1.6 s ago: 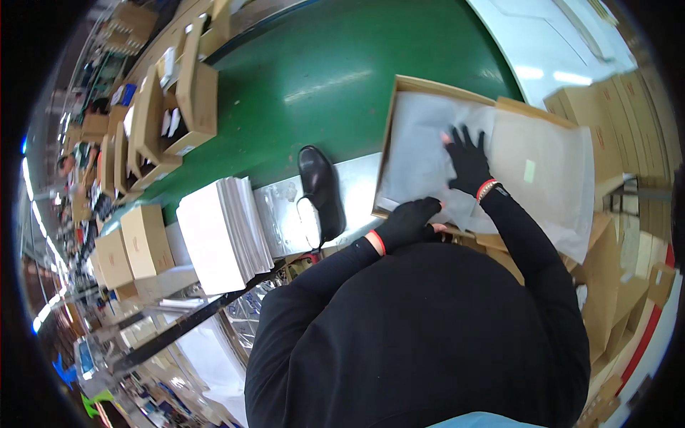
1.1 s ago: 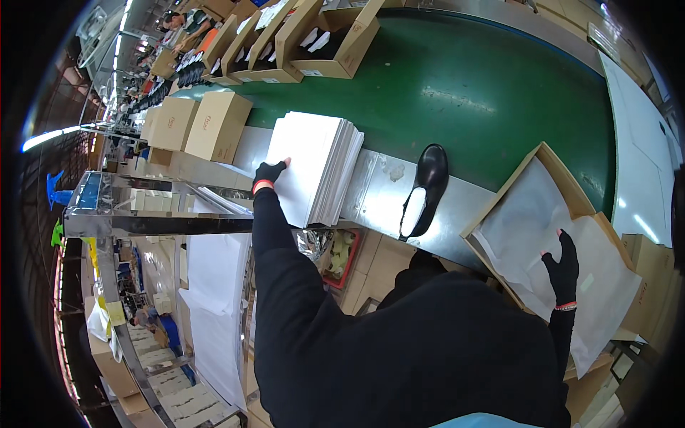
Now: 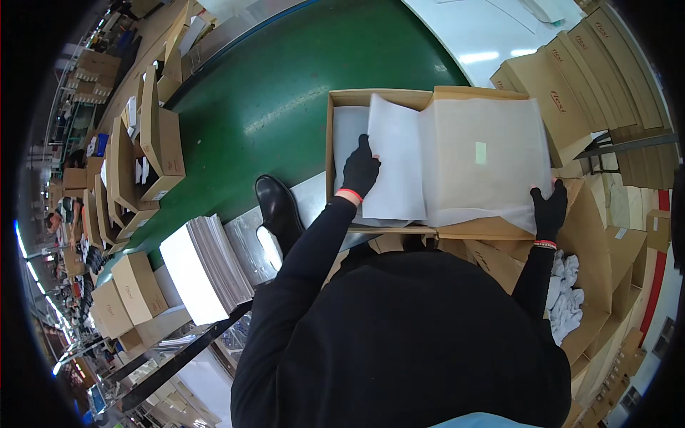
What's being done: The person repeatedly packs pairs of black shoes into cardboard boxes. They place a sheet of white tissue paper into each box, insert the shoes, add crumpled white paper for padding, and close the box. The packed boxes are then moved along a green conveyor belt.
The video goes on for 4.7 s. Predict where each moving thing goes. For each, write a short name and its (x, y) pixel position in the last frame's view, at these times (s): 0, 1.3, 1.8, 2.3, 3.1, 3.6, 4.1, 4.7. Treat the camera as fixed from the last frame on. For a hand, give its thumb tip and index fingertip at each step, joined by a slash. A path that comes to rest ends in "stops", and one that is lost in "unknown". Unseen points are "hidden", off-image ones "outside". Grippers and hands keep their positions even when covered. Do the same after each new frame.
cardboard shoe box: (433, 160) (433, 160) (433, 160) (443, 158) (391, 150) (382, 158) (569, 86) (569, 86)
white tissue paper sheet: (471, 160) (416, 157) (380, 159) (398, 158) hidden hidden hidden hidden
white paper divider sheet: (396, 158) (377, 109) (377, 109) hidden hidden hidden hidden hidden
left hand: (377, 159)/(362, 133) (398, 169)/(398, 153) (338, 213)/(314, 167) (362, 229)/(362, 213) (313, 159)/(329, 161) (346, 196)/(343, 171) (465, 145)/(458, 110) (196, 56)/(183, 57)
right hand: (534, 187)/(553, 178) (430, 195)/(412, 176) (368, 196)/(364, 152) (351, 157)/(347, 128) (431, 187)/(417, 161) (447, 169)/(435, 165) (621, 105)/(626, 91) (409, 211)/(419, 156)

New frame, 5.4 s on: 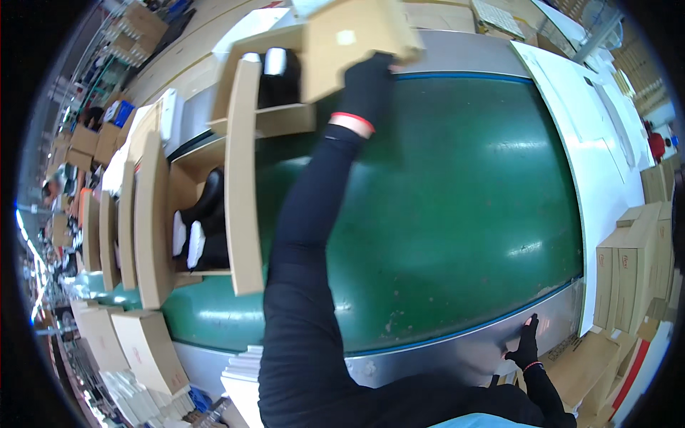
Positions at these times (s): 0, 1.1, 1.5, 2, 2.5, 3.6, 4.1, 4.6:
cardboard shoe box: (305, 70) (509, 184) (552, 236) (532, 353) (521, 340) (507, 344) (540, 360) (540, 360)
black ankle boot: (255, 77) (477, 133) (497, 220) (496, 342) (462, 347) (344, 392) stops
black ankle boot: (280, 77) (497, 161) (528, 223) (524, 356) (499, 360) (390, 401) stops
left hand: (391, 71)/(394, 63) (453, 202)/(463, 193) (507, 274)/(516, 262) (518, 369)/(510, 353) (481, 375)/(460, 354) outside outside outside
right hand: (502, 360)/(532, 316) (498, 349)/(525, 312) (504, 350)/(519, 323) (499, 394)/(502, 378) (485, 378)/(479, 368) (488, 374)/(482, 364) (505, 370)/(485, 371) (561, 347)/(558, 326)

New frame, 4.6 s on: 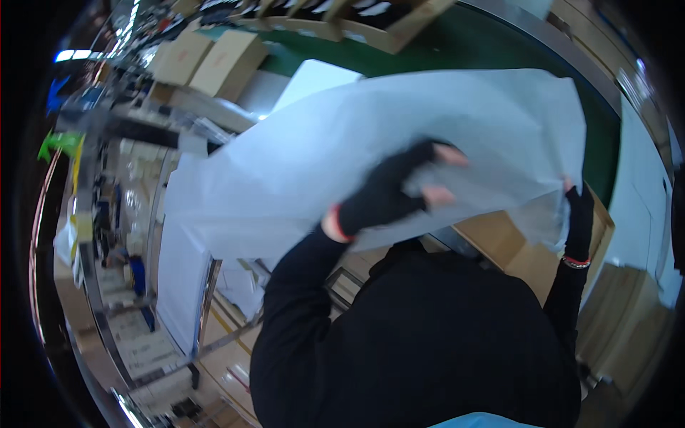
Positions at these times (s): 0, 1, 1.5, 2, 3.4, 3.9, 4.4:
black ankle boot: (364, 145) (364, 145) (364, 145) (364, 145) (520, 210) (509, 190) (520, 188)
white tissue paper sheet: (385, 150) (498, 211) (493, 205) (514, 218) (519, 213) (526, 246) (564, 264)
left hand: (446, 201)/(456, 164) (442, 112)/(438, 88) (460, 182)/(464, 158) (475, 190)/(477, 168) (465, 202)/(472, 174) (459, 218)/(476, 192) (515, 193)/(522, 178)
right hand: (562, 182)/(562, 172) (616, 296)/(633, 297) (511, 139)/(515, 129) (508, 213)/(522, 176) (534, 206)/(523, 202) (525, 190)/(512, 182) (580, 386)/(580, 382)

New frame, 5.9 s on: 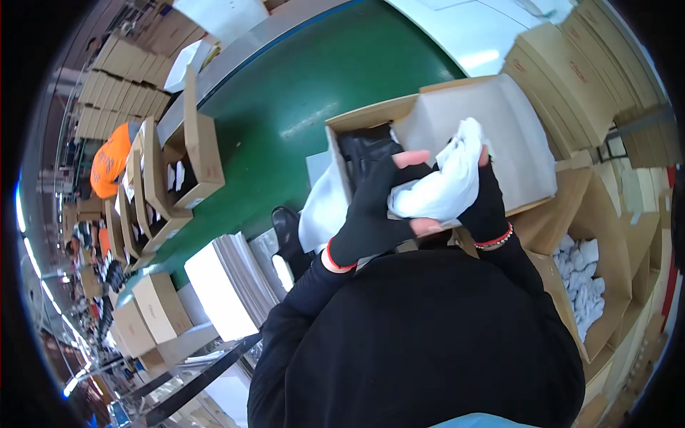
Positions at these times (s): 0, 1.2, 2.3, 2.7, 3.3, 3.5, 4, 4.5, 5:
white tissue paper sheet: (460, 134) (460, 134) (420, 167) (435, 164) (465, 149) stops
crumpled white paper wad: (444, 180) (384, 229) (374, 229) hidden hidden hidden hidden hidden hidden
white paper divider sheet: (219, 291) (219, 291) (219, 291) (219, 291) (219, 291) (219, 291) (232, 285) (191, 253) (395, 178)
left hand: (438, 230)/(432, 163) (374, 224)/(375, 216) (333, 204)/(324, 184) (422, 245)/(420, 214) (378, 247)/(374, 231) (236, 265)/(218, 264) (218, 295)/(205, 304) (181, 282)/(175, 275) (374, 178)/(353, 161)
right hand: (477, 175)/(444, 147) (388, 193)/(381, 174) (446, 174)/(436, 150) (415, 179)/(393, 157) (395, 110)/(381, 96) (413, 189)/(391, 167) (420, 193)/(408, 171) (469, 171)/(468, 145) (497, 182)/(510, 154)

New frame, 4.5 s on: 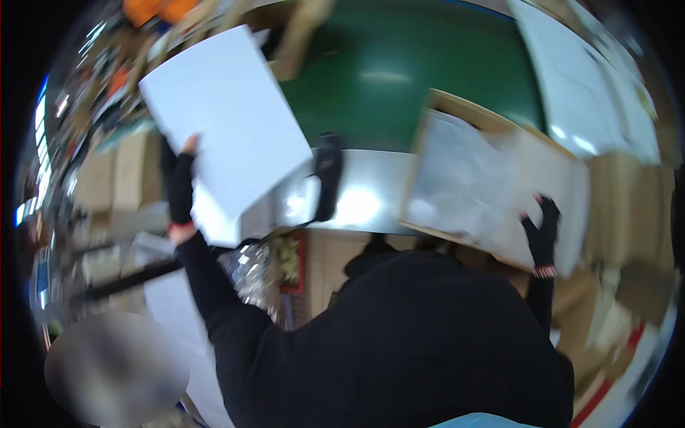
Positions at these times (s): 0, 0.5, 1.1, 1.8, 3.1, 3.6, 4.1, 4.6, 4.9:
black ankle boot: (326, 179) (326, 179) (325, 178) (371, 166) (496, 215) (496, 215) (496, 215) hidden hidden
white tissue paper sheet: (498, 187) (498, 187) (498, 187) (498, 187) (498, 187) (498, 187) (514, 212) (496, 169) (478, 172)
white paper divider sheet: (225, 120) (470, 179) (475, 164) (475, 164) (475, 164) (475, 164) (475, 164) hidden hidden
crumpled white paper wad: hidden hidden hidden hidden (585, 348) (534, 193) (507, 150) hidden hidden
left hand: (190, 145)/(186, 135) (448, 165)/(440, 138) (337, 192)/(331, 152) (357, 182)/(357, 152) (525, 192)/(529, 173) (534, 208)/(536, 162) (498, 154)/(507, 138) (473, 145)/(470, 131) (436, 176)/(443, 144)
right hand: (524, 215)/(538, 195) (534, 239)/(555, 224) (533, 236)/(554, 230) (526, 238)/(541, 235) (582, 355)/(584, 358) (530, 217)/(538, 197) (532, 236)/(545, 237) (485, 192)/(482, 170) (458, 235)/(462, 212)

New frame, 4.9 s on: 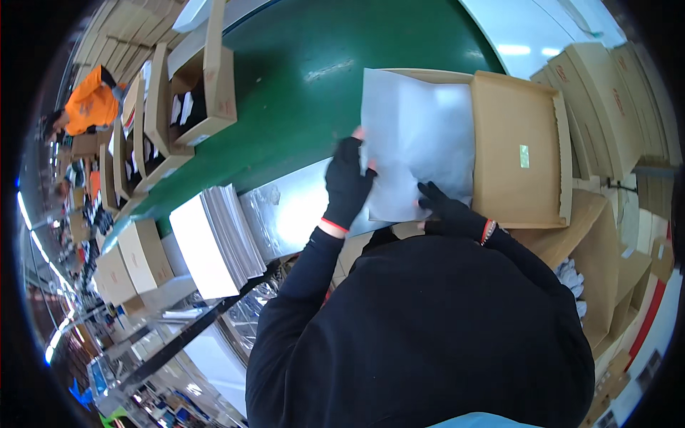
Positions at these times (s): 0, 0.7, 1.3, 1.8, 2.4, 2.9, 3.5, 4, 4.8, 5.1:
cardboard shoe box: (471, 150) (467, 145) (410, 144) (402, 162) hidden (621, 106) hidden hidden hidden hidden
cardboard shoe box: (203, 94) (203, 94) (203, 94) (203, 94) (203, 94) (203, 94) (245, 62) (389, 47) (430, 120) (435, 118)
pair of black ankle boots: (189, 107) (189, 107) (189, 107) (189, 107) (189, 107) (189, 107) (220, 91) (351, 65) (380, 128) (385, 127)
left hand: (374, 167)/(364, 135) (370, 201)/(357, 177) (372, 165)/(371, 149) (348, 196)/(351, 161) (593, 141)/(583, 98) (336, 115)/(325, 99) (327, 16)/(318, 16) (250, 150)/(249, 139) (414, 166)/(398, 141) (396, 153)/(374, 124)
right hand: (423, 214)/(419, 190) (539, 117)/(557, 115) (436, 189)/(435, 164) (459, 178)/(448, 170) unknown

